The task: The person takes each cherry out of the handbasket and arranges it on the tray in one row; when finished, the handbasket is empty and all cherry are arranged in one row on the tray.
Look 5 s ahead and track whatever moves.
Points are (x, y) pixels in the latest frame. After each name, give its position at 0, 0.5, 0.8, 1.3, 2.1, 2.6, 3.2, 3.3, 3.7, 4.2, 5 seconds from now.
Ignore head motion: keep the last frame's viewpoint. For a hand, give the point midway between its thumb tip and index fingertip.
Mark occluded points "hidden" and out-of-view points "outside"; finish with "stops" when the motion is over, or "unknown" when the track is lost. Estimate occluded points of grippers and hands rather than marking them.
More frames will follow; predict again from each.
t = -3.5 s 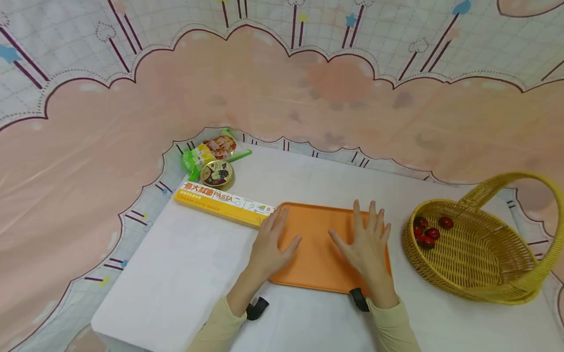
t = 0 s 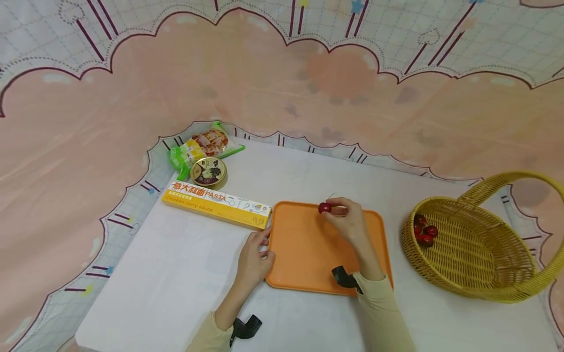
red cherry: (324, 208) (290, 223) (283, 228) stops
red cherry: (431, 232) (431, 232) (431, 232) (431, 232) (431, 232) (431, 232) (429, 229) (429, 229) (424, 216) (363, 206) (297, 231)
right hand: (319, 208) (285, 223) (279, 228) (283, 225) (380, 198) (434, 217) (422, 228) (423, 227) (416, 209) (359, 202) (294, 227)

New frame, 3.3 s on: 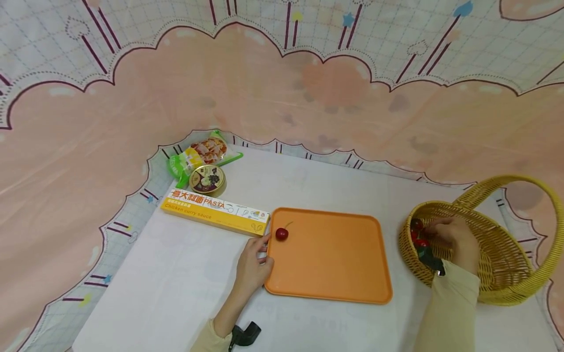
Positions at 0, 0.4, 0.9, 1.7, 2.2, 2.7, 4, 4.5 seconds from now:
red cherry: (426, 233) (420, 220) (359, 211) (295, 236) stops
right hand: (420, 231) (412, 213) (356, 207) (292, 232) (290, 231) (299, 225) unknown

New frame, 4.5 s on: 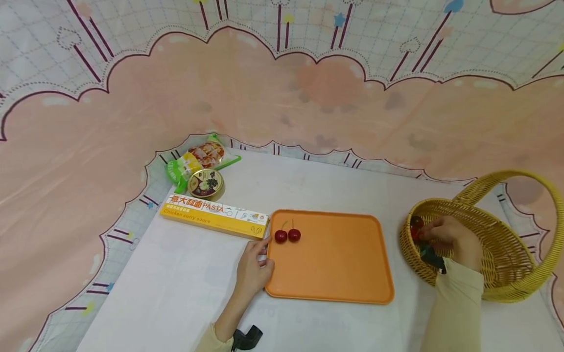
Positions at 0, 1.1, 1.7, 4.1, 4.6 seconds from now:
red cherry: (423, 239) (328, 226) (306, 235) stops
right hand: (416, 236) (324, 225) (300, 234) (414, 217) (408, 219)

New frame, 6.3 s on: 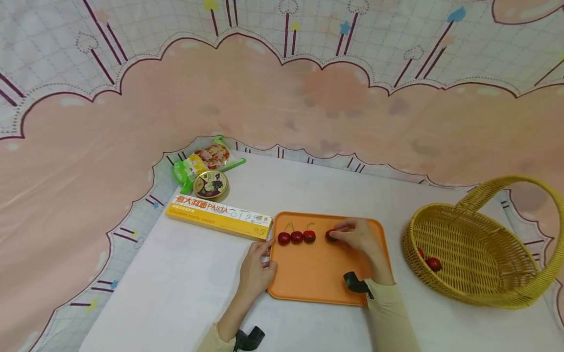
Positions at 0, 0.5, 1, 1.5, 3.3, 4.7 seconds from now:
red cherry: (434, 264) (434, 264) (434, 264) (434, 264) (434, 264) (423, 238)
right hand: (327, 232) (320, 232) (333, 224) (316, 229) unknown

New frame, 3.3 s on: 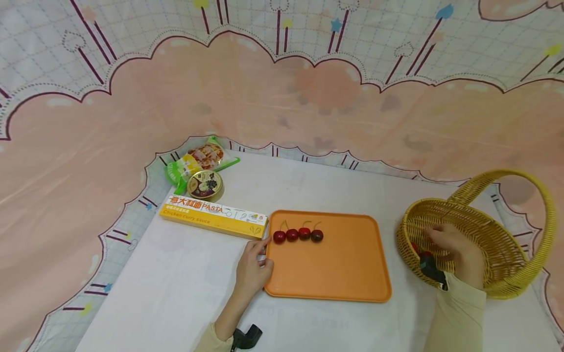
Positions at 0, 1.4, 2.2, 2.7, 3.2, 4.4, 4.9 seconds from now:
red cherry: (426, 257) (415, 232) (393, 211) (348, 221) (330, 236) stops

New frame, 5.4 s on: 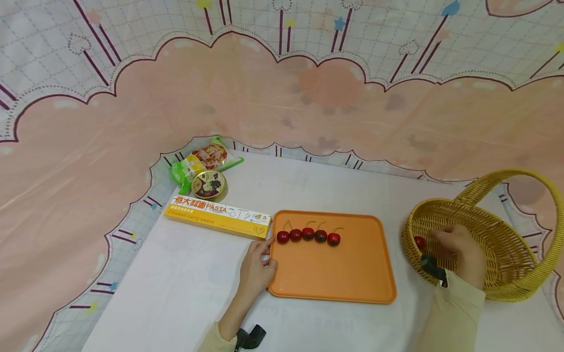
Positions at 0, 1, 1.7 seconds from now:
red cherry: (420, 242) (422, 221) hidden
right hand: (424, 235) (413, 218) unknown

